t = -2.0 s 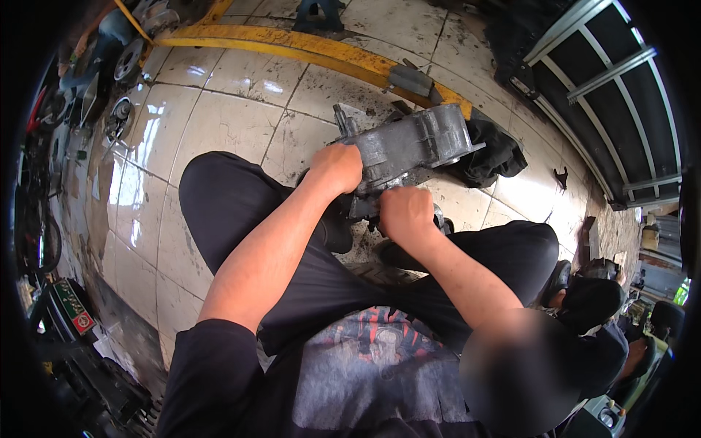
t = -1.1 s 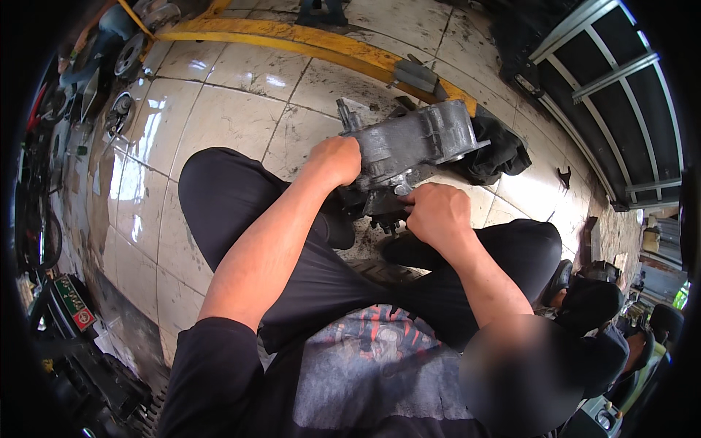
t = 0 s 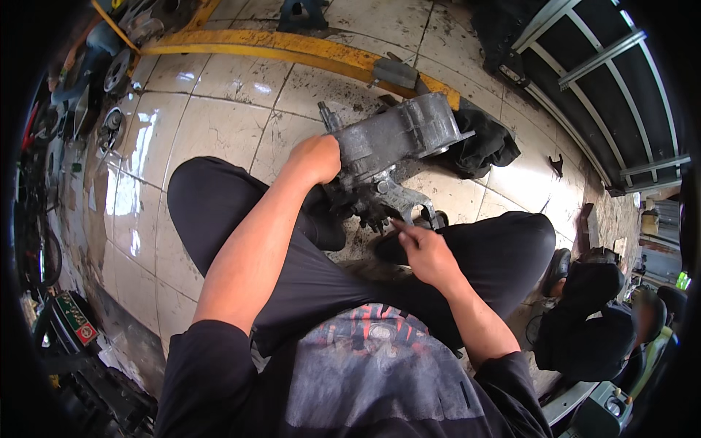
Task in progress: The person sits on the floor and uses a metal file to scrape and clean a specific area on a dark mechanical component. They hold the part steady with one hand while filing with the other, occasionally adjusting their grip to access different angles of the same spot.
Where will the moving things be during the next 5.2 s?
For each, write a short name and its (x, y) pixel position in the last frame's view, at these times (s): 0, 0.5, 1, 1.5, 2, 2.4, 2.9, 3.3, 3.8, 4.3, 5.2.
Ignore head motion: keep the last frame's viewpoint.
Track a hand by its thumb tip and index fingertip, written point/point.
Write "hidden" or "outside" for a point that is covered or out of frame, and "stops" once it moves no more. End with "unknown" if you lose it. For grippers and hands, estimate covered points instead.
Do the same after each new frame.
flat metal scraper: (390, 217) (384, 207) (386, 209) (383, 215) (394, 227) (391, 221) (399, 222) (401, 222) (399, 231) (393, 227) (383, 220)
right hand: (402, 233)/(397, 222) (399, 230)/(392, 216) (400, 229)/(394, 214) (396, 236)/(390, 216) (407, 237)/(403, 228) (403, 241)/(398, 228) (404, 235)/(411, 228) (415, 250)/(406, 224) (412, 246)/(404, 227) (411, 251)/(401, 232) (407, 252)/(395, 231)

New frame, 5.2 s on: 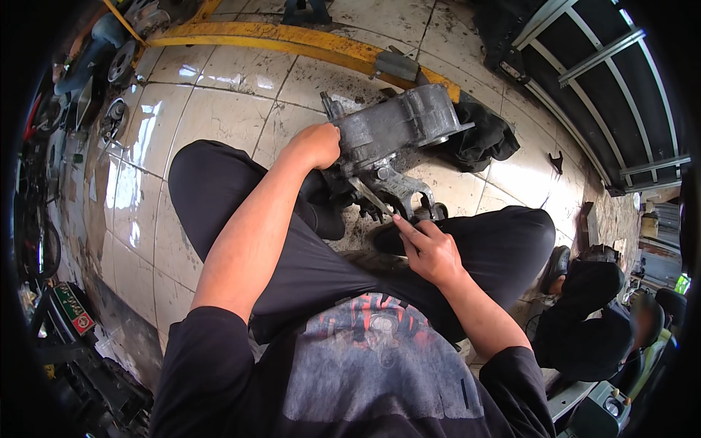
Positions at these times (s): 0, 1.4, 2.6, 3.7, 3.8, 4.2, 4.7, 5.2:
flat metal scraper: (382, 206) (405, 219) (403, 215) (397, 212) (401, 214) (399, 222) (404, 223) (387, 223)
left hand: (326, 146)/(329, 145) (322, 146)/(335, 132) (323, 149)/(332, 135) (373, 205)/(364, 203) (389, 225)/(383, 223) (395, 240)/(395, 235) (394, 243)/(391, 237) (384, 234)/(385, 229)
right hand: (406, 239)/(395, 216) (410, 261)/(411, 230) (406, 263)/(407, 222) (401, 254)/(405, 219) (406, 258)/(410, 221) (401, 265)/(404, 227) (403, 266)/(410, 231) (390, 258)/(394, 226)

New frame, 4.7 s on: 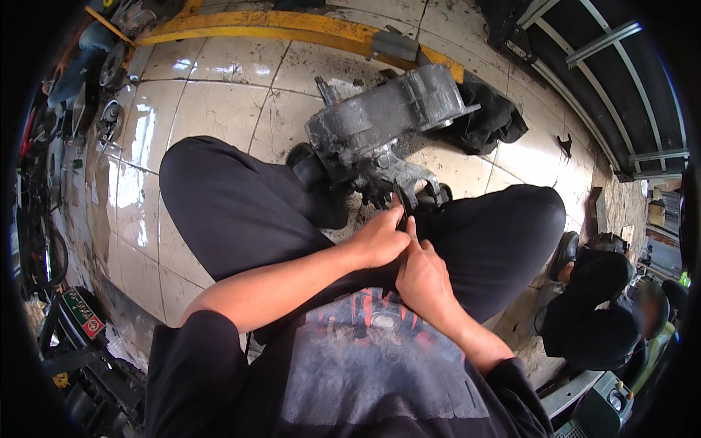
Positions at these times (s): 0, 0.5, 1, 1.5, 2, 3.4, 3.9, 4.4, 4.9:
flat metal scraper: (407, 214) (389, 214) (391, 207) (437, 230) (423, 215) (411, 199) (412, 201) (416, 217) (426, 225)
left hand: (397, 235)/(394, 228) (386, 226)/(388, 220) (388, 222)/(387, 216) (400, 227)/(395, 208) (405, 210)/(410, 218) (394, 196)/(399, 202) (396, 198)/(400, 204) (402, 218)/(406, 225) (412, 225)/(414, 235)
right hand: (406, 259)/(414, 221) (392, 251)/(397, 217) (395, 249)/(399, 210) (455, 247)/(445, 234) (424, 238)/(424, 212) (412, 218)/(412, 196) (411, 220)/(411, 198) (414, 238)/(413, 213) (426, 238)/(421, 221)

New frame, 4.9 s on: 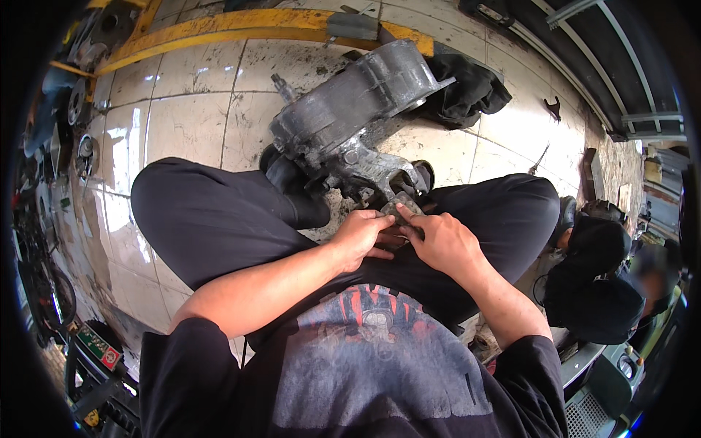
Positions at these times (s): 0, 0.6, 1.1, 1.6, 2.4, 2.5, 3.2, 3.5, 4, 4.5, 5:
flat metal scraper: (406, 215) (389, 208) (386, 201) (399, 210) (384, 193) (390, 199) (384, 189) (394, 195) (389, 199) (388, 206) (392, 198)
left hand: (392, 216)/(396, 225) (373, 195)/(382, 201) (368, 186)/(377, 194) (384, 201)/(390, 210) (368, 180)/(376, 188) (375, 191)/(382, 199) (368, 179)/(377, 190) (379, 186)/(388, 197) (370, 181)/(380, 196) (371, 187)/(376, 198) (373, 178)/(379, 188)
right hand: (407, 230)/(401, 211) (392, 221)/(385, 201) (387, 215)/(380, 193) (400, 230)/(394, 207) (386, 213)/(380, 191) (390, 219)/(383, 199) (384, 203)/(383, 189) (390, 210)/(389, 191) (384, 208)/(385, 190) (383, 208)/(382, 188) (382, 203)/(382, 183)

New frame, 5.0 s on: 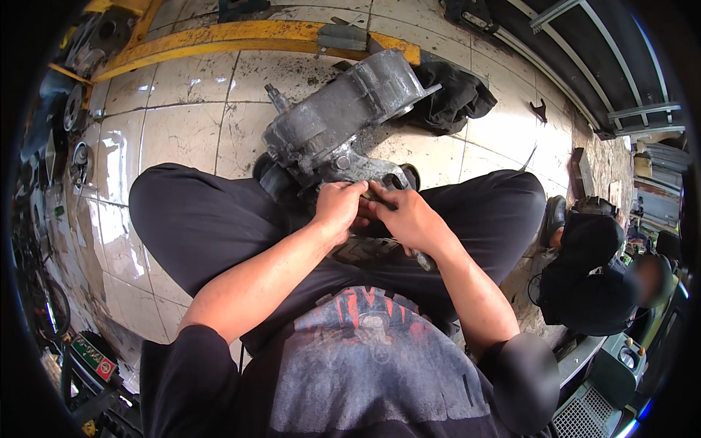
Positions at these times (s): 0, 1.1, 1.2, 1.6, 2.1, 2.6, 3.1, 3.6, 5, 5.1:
flat metal scraper: (384, 201) (384, 201) (382, 186) (388, 189) (375, 165) (380, 170) (384, 177) (365, 169) stops
left hand: (365, 183)/(371, 193) (368, 184)/(375, 200) (366, 173)/(373, 189) (341, 166)/(332, 148) (340, 171)/(342, 159) (341, 174)/(343, 162) (341, 174)/(342, 158) (342, 174)/(344, 162) (336, 167)/(329, 149) (333, 166)/(324, 148)
right hand: (375, 205)/(374, 187) (377, 209)/(375, 186) (376, 196)/(374, 172) (390, 200)/(387, 185) (382, 176)/(383, 168) (386, 183)/(385, 180) (396, 193)/(388, 183) (372, 187)/(366, 174) (378, 178)/(371, 165) (377, 177)/(371, 164)

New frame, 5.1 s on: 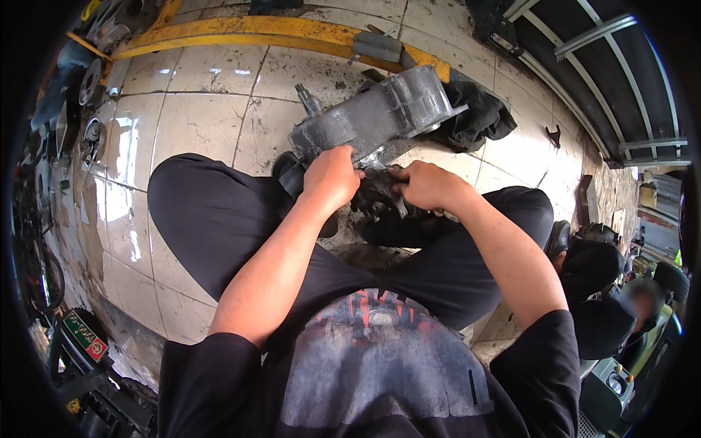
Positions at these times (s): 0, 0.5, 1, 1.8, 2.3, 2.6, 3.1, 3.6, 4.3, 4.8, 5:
flat metal scraper: (390, 176) (401, 177) (404, 172) (405, 196) (420, 177) (439, 176) (417, 213) (447, 178) (424, 207) (432, 214) (419, 234)
left hand: (357, 174)/(349, 155) (355, 178)/(351, 157) (358, 177)/(359, 150) (359, 177)/(353, 166) (358, 175)/(351, 169) (357, 176)/(348, 172) (356, 175)/(348, 172) (358, 175)/(351, 175) (359, 176)/(351, 175) (361, 180)/(350, 184) (389, 230)/(372, 241)
right hand: (400, 190)/(394, 176) (404, 194)/(405, 189) (410, 189)/(414, 182) (408, 217)/(424, 182) (415, 211)/(433, 178) (434, 211)/(443, 183) (440, 228)/(438, 208) (448, 224)/(447, 205) (451, 232)/(448, 211) (453, 241)/(451, 220) (437, 268)/(435, 242)

